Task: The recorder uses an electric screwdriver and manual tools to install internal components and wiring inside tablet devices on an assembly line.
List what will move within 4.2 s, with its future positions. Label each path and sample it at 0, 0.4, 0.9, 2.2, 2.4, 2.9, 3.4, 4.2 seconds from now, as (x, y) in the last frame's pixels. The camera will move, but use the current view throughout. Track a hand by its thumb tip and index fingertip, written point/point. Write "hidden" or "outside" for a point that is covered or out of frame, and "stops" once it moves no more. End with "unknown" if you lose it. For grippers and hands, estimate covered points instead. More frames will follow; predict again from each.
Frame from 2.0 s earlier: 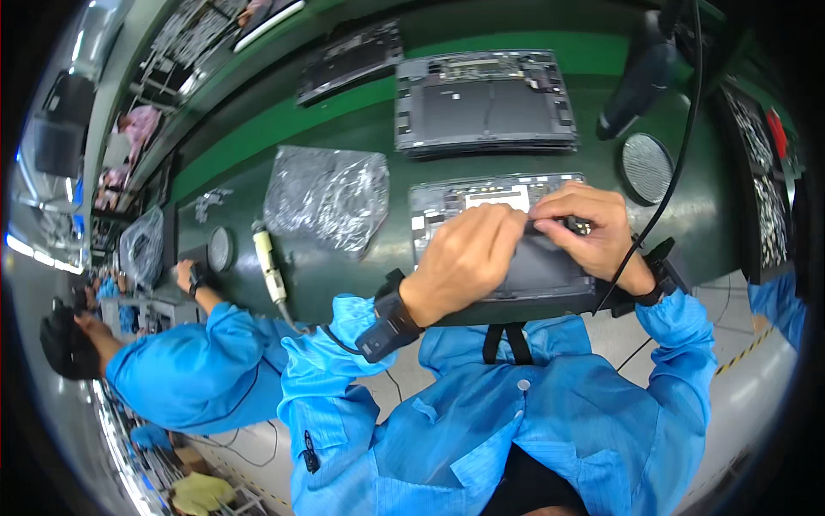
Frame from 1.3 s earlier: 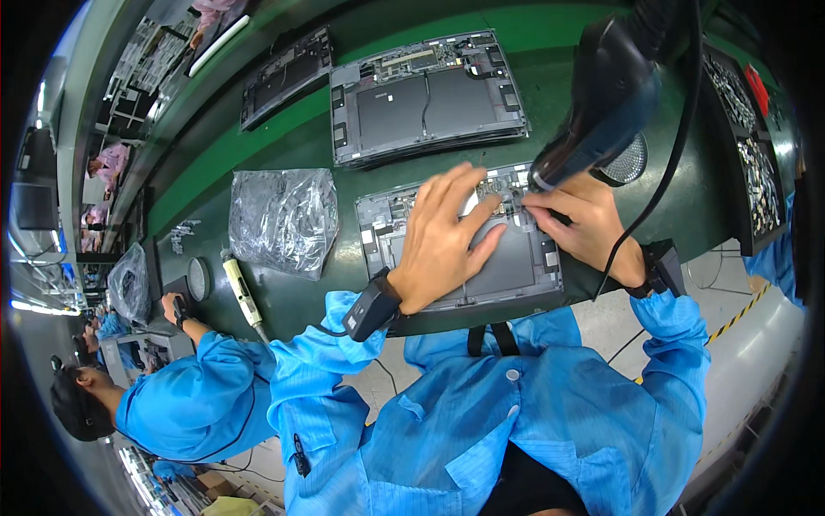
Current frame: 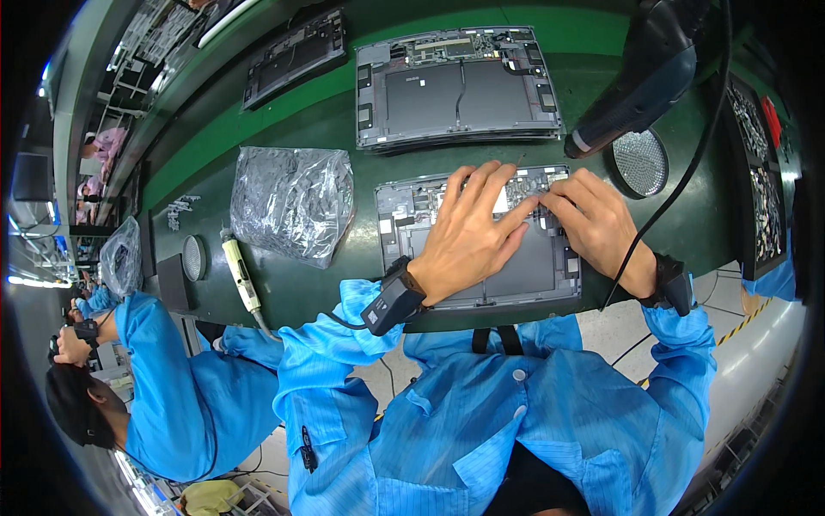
black electric screwdriver: (641, 84) (598, 69) (735, 139) (728, 151) (729, 148) (735, 139) (638, 113) (631, 126)
left hand: (518, 228)/(535, 197) (511, 228)/(533, 198) (501, 231)/(524, 207) (499, 233)/(523, 207) (500, 234)/(525, 205) (511, 231)/(532, 203) (517, 231)/(535, 202) (521, 229)/(537, 200)
right hand: (561, 216)/(551, 196) (597, 119)/(580, 41) (715, 112)/(709, 105) (706, 123)/(699, 135) (703, 122)/(697, 128) (711, 107)/(695, 85) (559, 114)/(559, 113) (547, 121)/(551, 134)

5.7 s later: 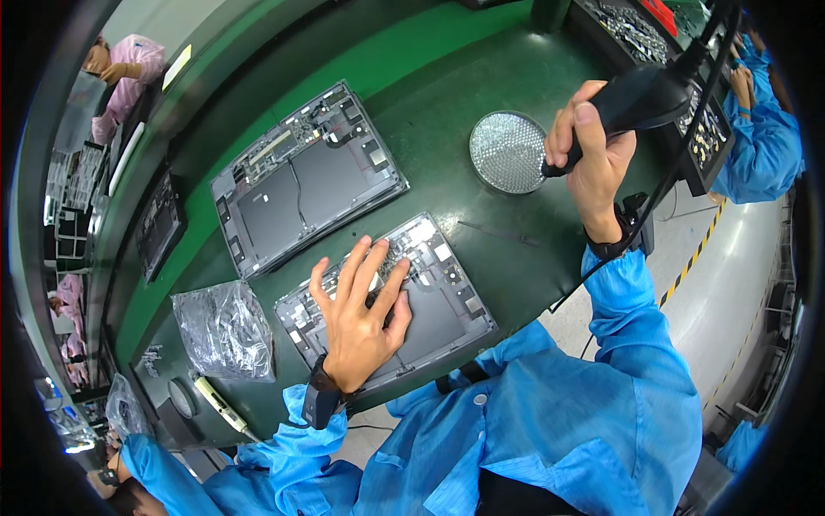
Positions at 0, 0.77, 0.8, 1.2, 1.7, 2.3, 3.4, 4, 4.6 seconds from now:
black electric screwdriver: (625, 107) (619, 112) (617, 111) (617, 122) (532, 155) (437, 171) (434, 191) (417, 111) (417, 111)
left hand: (395, 296)/(407, 264) (398, 298)/(407, 266) (398, 297)/(407, 266) (395, 299)/(406, 268) (416, 270)/(418, 255) (418, 259)/(419, 246) (424, 258)/(422, 247) (373, 256)/(359, 239) (385, 229)/(379, 225)
right hand: (581, 98)/(570, 101) (568, 105)/(565, 121) (567, 106)/(565, 122) (569, 113)/(564, 117) (475, 170)/(453, 141) (387, 190)/(391, 185) (388, 208)/(394, 196) (475, 69)/(506, 23) (386, 211)/(380, 199)

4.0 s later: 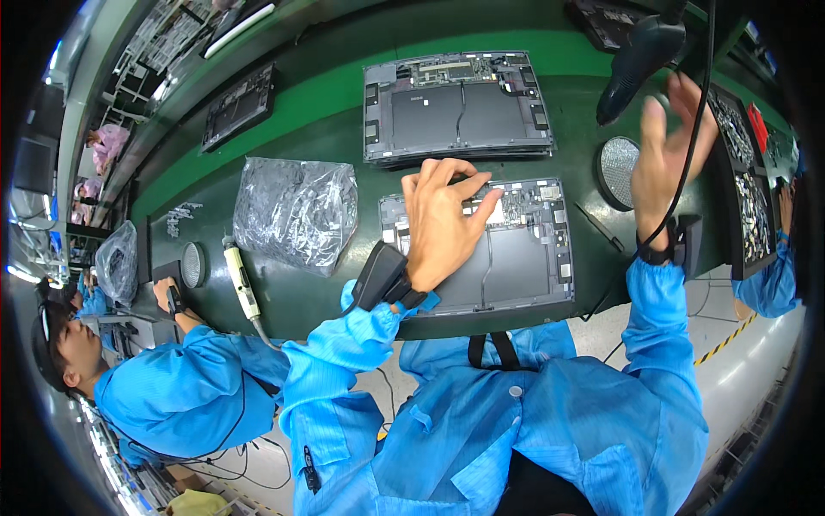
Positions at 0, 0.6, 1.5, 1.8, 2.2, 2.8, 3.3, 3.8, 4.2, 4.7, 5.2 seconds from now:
left hand: (494, 197)/(488, 178) (510, 181)/(504, 176) (515, 185)/(511, 180) (513, 185)/(510, 181) (512, 208)/(512, 191) (489, 220)/(486, 194) (494, 219)/(488, 193) (495, 222)/(490, 196) (494, 221)/(496, 191) (493, 221)/(495, 190) (487, 222)/(492, 191)
right hand: (649, 95)/(676, 79) (525, 165)/(521, 155) (528, 173)/(527, 165) (524, 179)/(526, 171) (516, 183)/(518, 178) (508, 183)/(508, 177) (509, 183)/(507, 176) (505, 181)/(504, 175) (510, 184)/(505, 175) (505, 178)/(506, 174) (554, 198)/(551, 189)

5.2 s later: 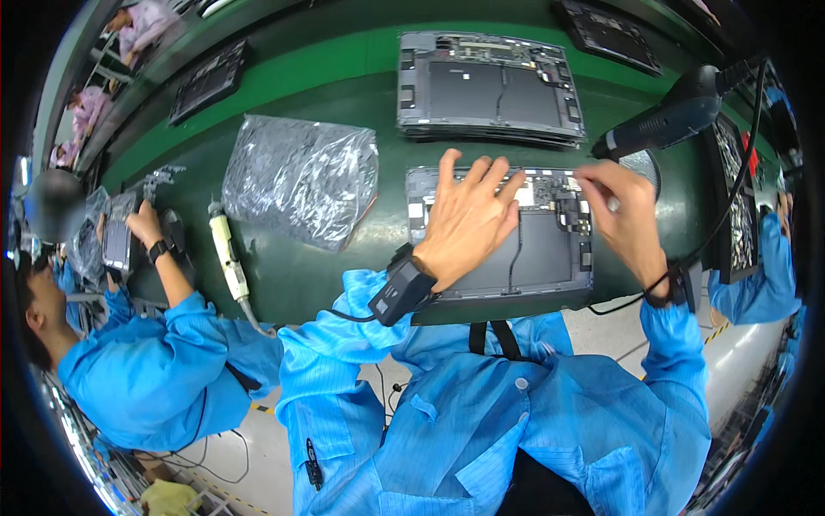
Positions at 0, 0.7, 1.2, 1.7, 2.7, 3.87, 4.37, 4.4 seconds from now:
thin black tweezers: hidden (611, 210) (559, 153) (554, 159) (569, 171) (615, 208) stops
right hand: (581, 188)/(579, 180) (621, 227)/(624, 216) (544, 149)/(538, 146) (537, 162)/(535, 158) (554, 175)/(550, 168) (536, 178)/(540, 171) (540, 186)/(536, 174) (540, 187)/(535, 174)

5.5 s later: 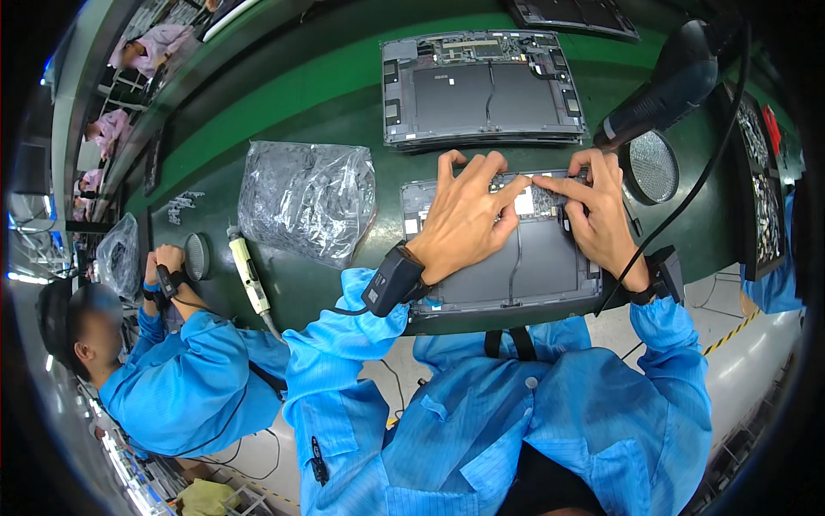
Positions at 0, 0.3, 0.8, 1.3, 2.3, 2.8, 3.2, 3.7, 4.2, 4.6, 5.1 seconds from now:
open gray tablet chassis: (501, 243) (501, 243) (501, 243) (493, 243) (338, 46) (306, 60) stops
open gray tablet chassis: (574, 14) (574, 14) (574, 14) (574, 14) (574, 14) outside outside (434, 228) (504, 247) (499, 252) (499, 252)
left hand: (507, 205)/(526, 181) (505, 206)/(513, 182) (506, 206)/(513, 185) (404, 241)/(374, 205) (283, 56)/(291, 59) outside/(441, 15) outside (344, 255)/(342, 238) (393, 221)/(386, 219) (363, 200)/(358, 195) (496, 214)/(501, 189)
right hand: (574, 203)/(542, 179) (576, 196)/(551, 171) (552, 201)/(532, 181) (584, 237)/(587, 198) (643, 60)/(638, 68) (579, 16)/(593, 25) outside (570, 320)/(593, 208) (573, 312)/(603, 241) (578, 263)/(594, 215) (529, 233)/(525, 218)

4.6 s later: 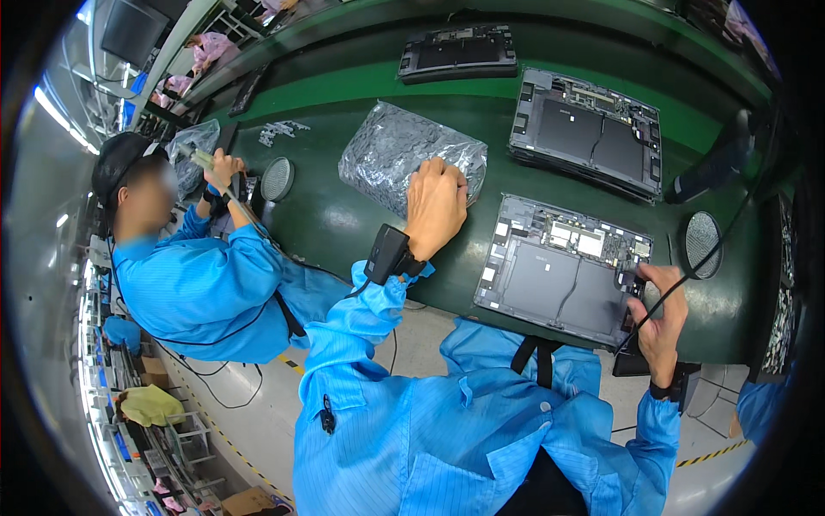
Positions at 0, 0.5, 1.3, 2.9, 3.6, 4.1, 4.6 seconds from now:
black electric screwdriver: (715, 164) (715, 164) (715, 164) (715, 164) (766, 190) (781, 231) (772, 227)
small metal bracket: hidden (589, 229) (631, 257) (619, 259) hidden hidden hidden
left hand: (462, 188)/(460, 182) (575, 233)/(584, 215) (593, 280)/(612, 258) (594, 282)/(616, 258) (589, 281)/(611, 259) (582, 281)/(608, 259) (580, 281)/(607, 260)
right hand: (625, 300)/(647, 265) (597, 257)/(600, 240) (638, 273)/(640, 259) (631, 279)/(629, 260) (726, 176)/(733, 144) (759, 210)/(757, 207) (751, 211)/(748, 213)

